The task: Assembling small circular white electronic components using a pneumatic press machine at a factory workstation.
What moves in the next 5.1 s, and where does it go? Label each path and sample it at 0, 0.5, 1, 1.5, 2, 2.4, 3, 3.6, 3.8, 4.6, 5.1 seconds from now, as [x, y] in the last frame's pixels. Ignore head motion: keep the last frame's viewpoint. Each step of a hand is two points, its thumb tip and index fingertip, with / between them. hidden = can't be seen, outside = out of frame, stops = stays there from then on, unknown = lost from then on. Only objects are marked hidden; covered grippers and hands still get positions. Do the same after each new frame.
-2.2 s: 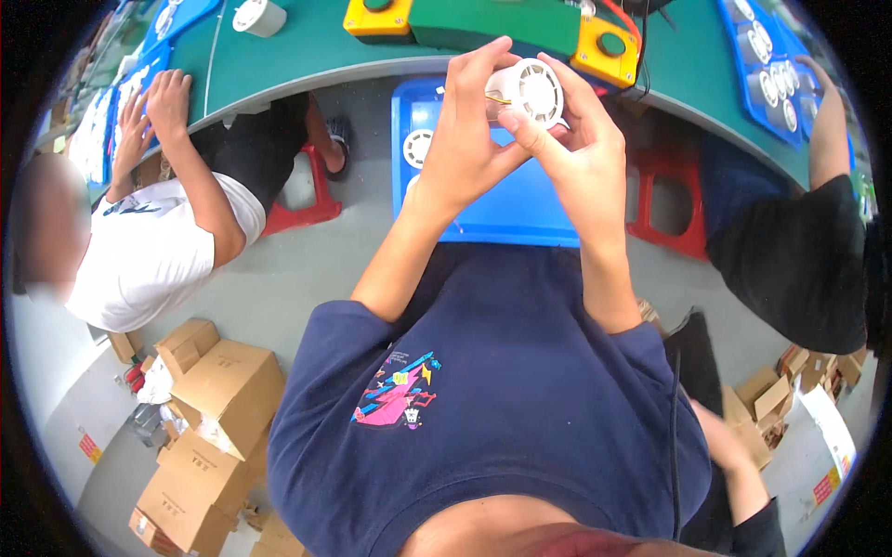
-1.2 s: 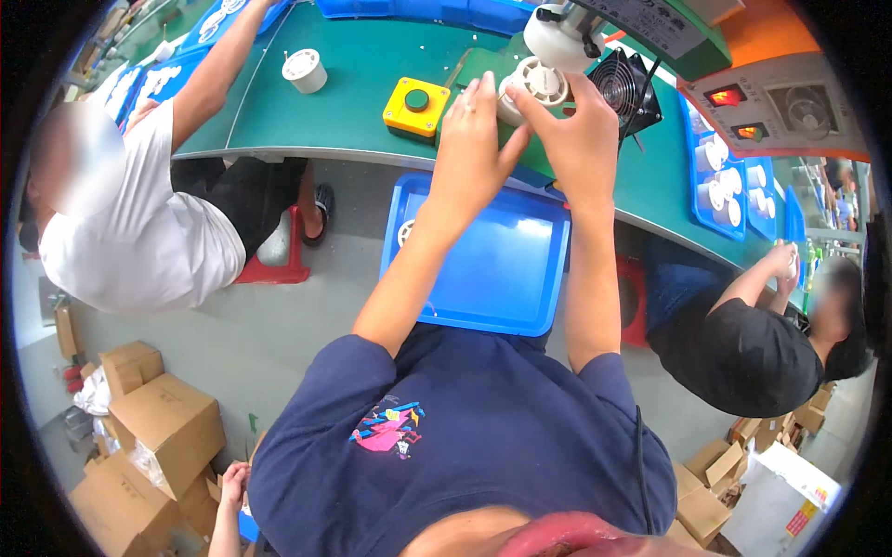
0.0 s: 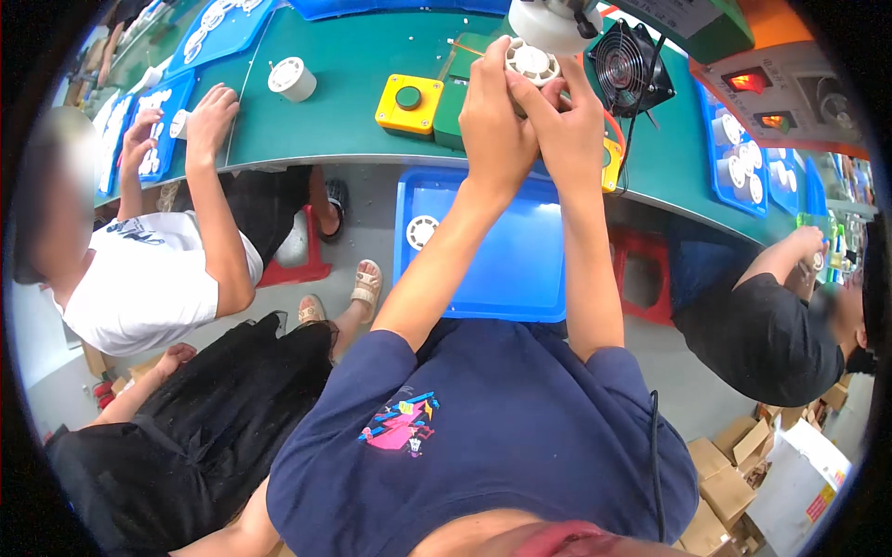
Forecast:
white round vented component with wire: [531, 64] [525, 61] [519, 68] [519, 68] [520, 66] [523, 58] [719, 190] [739, 179] stops
white round vented component with wire: [291, 78] [291, 78] [291, 78] [291, 78] [291, 78] [291, 78] [291, 78] [291, 78] [279, 84] [493, 91] [516, 140]
left hand: [558, 89]/[507, 43] [516, 133]/[474, 77] [402, 90]/[393, 71] [404, 91]/[394, 71] [395, 82]/[385, 73] [392, 85]/[384, 75] [321, 128]/[304, 121] [324, 86]/[259, 96] [311, 76]/[253, 82] [495, 121]/[478, 56] [518, 168]/[492, 102]
right hand: [510, 79]/[536, 54] [506, 72]/[530, 42] [579, 159]/[593, 150] [582, 156]/[597, 151] [497, 92]/[530, 69] [488, 73]/[530, 46] [702, 183]/[725, 185] [725, 162]/[751, 176] [720, 182]/[740, 196] [472, 115]/[519, 68] [494, 165]/[538, 112]

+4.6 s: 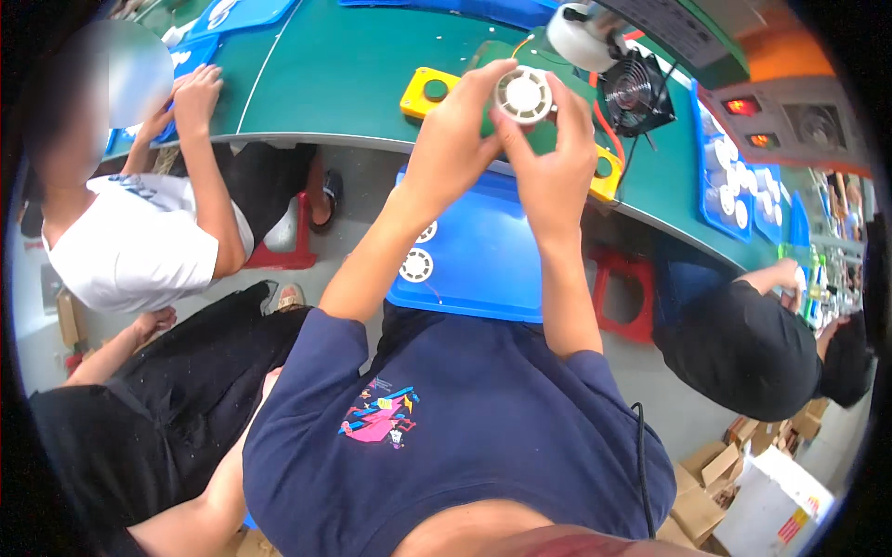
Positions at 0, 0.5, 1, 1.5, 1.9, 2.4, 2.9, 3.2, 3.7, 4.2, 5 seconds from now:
white round vented component with wire: [524, 95] [536, 141] [529, 191] [538, 203] [572, 133] [550, 79] [547, 76] [546, 75] [545, 82] [545, 82] [552, 80]
left hand: [514, 125]/[511, 64] [529, 170]/[517, 106] [518, 218]/[510, 161] [525, 224]/[524, 170] [551, 152]/[562, 98] [553, 105]/[535, 47] [542, 102]/[532, 48] [481, 118]/[463, 79] [445, 118]/[430, 88] [443, 114]/[431, 90] [448, 148]/[434, 122]
right hand: [496, 115]/[545, 80] [509, 164]/[556, 121] [507, 210]/[545, 173] [516, 219]/[555, 182] [544, 148]/[594, 111] [523, 92]/[564, 58] [522, 85]/[554, 60] [523, 83]/[555, 57] [569, 123]/[608, 108] [590, 174]/[599, 172] [519, 86]/[555, 72]

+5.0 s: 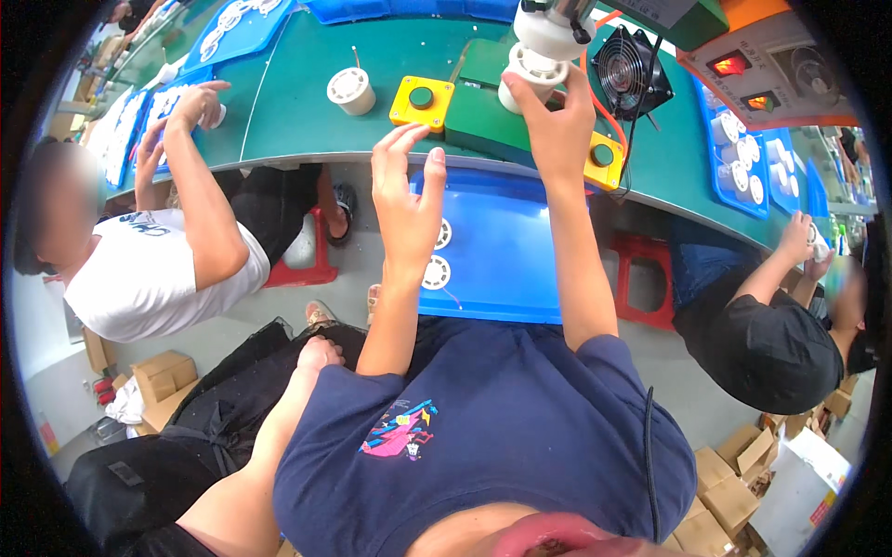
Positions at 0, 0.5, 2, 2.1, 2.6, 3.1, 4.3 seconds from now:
white round vented component with wire: [537, 68] [574, 189] [727, 173] stops
white round vented component with wire: [351, 91] [351, 91] [351, 91] [337, 97] [360, 145] [504, 108] [532, 67]
left hand: [440, 153]/[422, 128] [547, 166]/[553, 145] [369, 104]/[300, 97] [368, 95]/[298, 86] [406, 152]/[341, 117] [500, 131]/[495, 71] [438, 106]/[410, 78]
right hand: [503, 80]/[539, 60] [590, 206]/[577, 144] [711, 178]/[734, 195] [698, 195]/[715, 201] [399, 186]/[425, 112] [486, 136]/[527, 82] [513, 79]/[546, 49]

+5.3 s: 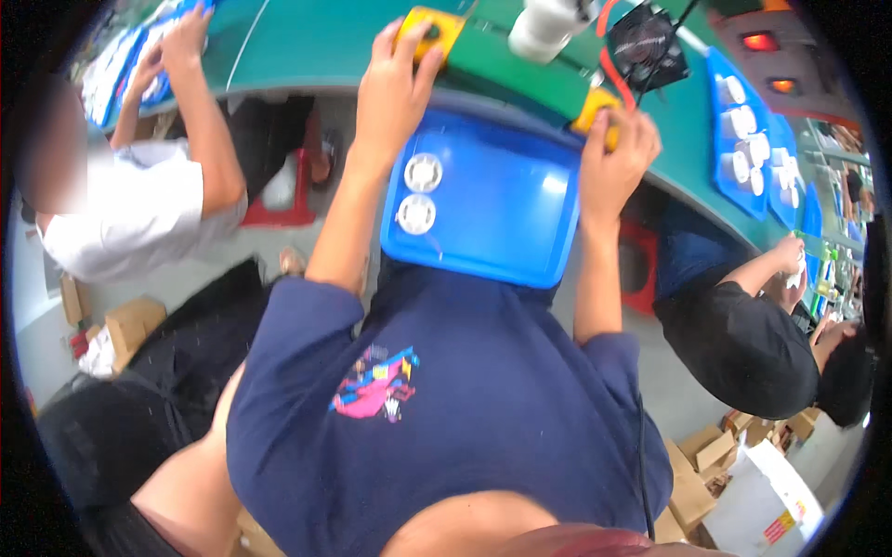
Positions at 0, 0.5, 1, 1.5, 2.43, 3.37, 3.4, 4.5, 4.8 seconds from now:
white round vented component with wire: [422, 173] [422, 173] [520, 185] [541, 195] [558, 186] [555, 193] [555, 194] [535, 168] [482, 134]
left hand: [437, 48]/[423, 25] [388, 120]/[384, 111] [512, 218]/[514, 159] [541, 218]/[539, 183] [551, 208]/[558, 163] [561, 216]/[554, 168] [562, 218]/[555, 169] [553, 206]/[532, 130] [510, 162]/[473, 102]
right hand: [602, 115]/[612, 111] [432, 194]/[427, 148] [510, 198]/[539, 154] [533, 189]/[546, 184] [537, 190]/[566, 164] [517, 208]/[570, 166] [517, 207]/[571, 166] [503, 189]/[546, 145] [538, 38]/[607, 25]

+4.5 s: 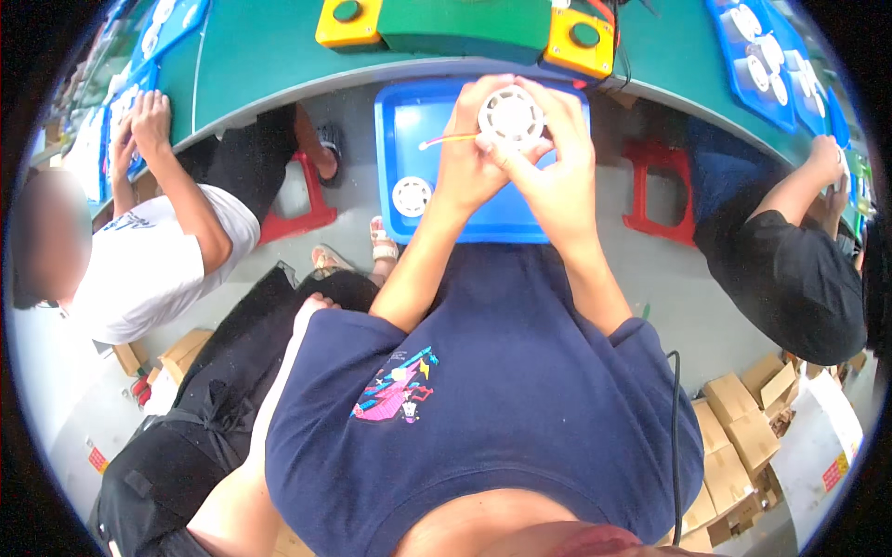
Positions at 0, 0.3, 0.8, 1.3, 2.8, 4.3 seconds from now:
white round vented component with wire: hidden outside [631, 16] [745, 76] hidden hidden
white round vented component with wire: [510, 118] [445, 100] [417, 114] [437, 102] outside outside
left hand: [550, 155]/[500, 78] [488, 118]/[430, 67] [457, 126]/[409, 76] [487, 121]/[431, 60] [478, 8]/outside [371, 10]/[348, 0]
right hand: [482, 150]/[519, 90] outside [588, 12]/[650, 5] [728, 65]/[762, 89] outside [605, 54]/[610, 45]

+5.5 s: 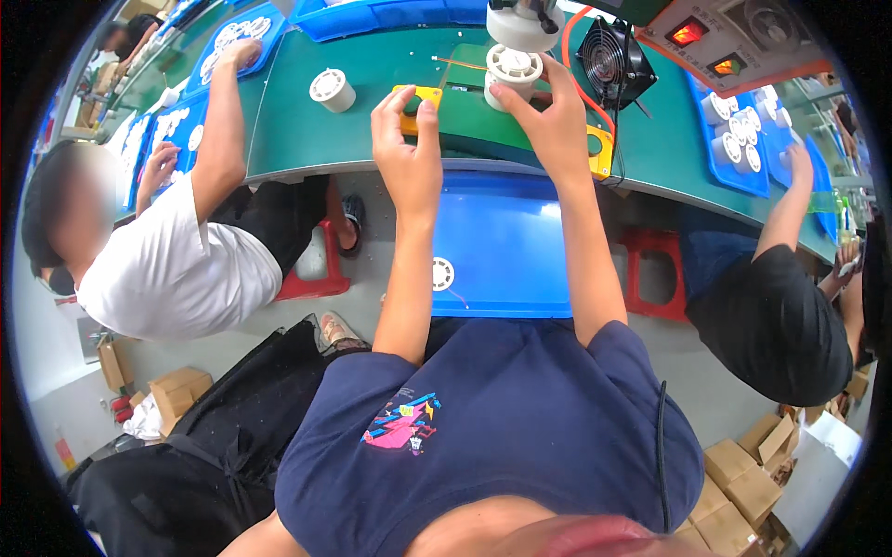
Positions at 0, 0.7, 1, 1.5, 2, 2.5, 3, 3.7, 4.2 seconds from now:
white round vented component with wire: [513, 68] [566, 102] [715, 163] [730, 152] stops
white round vented component with wire: [332, 91] [332, 91] [332, 91] [332, 91] [327, 92] [349, 134] [507, 78] [515, 67] [516, 68]
left hand: [425, 103]/[410, 90] [361, 137]/[353, 129] [335, 126]/[309, 122] [342, 110]/[303, 109] [357, 88]/[302, 91] [387, 145]/[328, 115] [510, 107]/[496, 44] [519, 91]/[496, 39] [413, 109]/[380, 86]
right hand: [496, 90]/[531, 57] [531, 123]/[575, 87] [693, 157]/[717, 161] [713, 145]/[736, 152] [684, 201]/[700, 197] [373, 157]/[388, 99] [491, 105]/[529, 60] [498, 81]/[531, 49] [505, 84]/[543, 51]

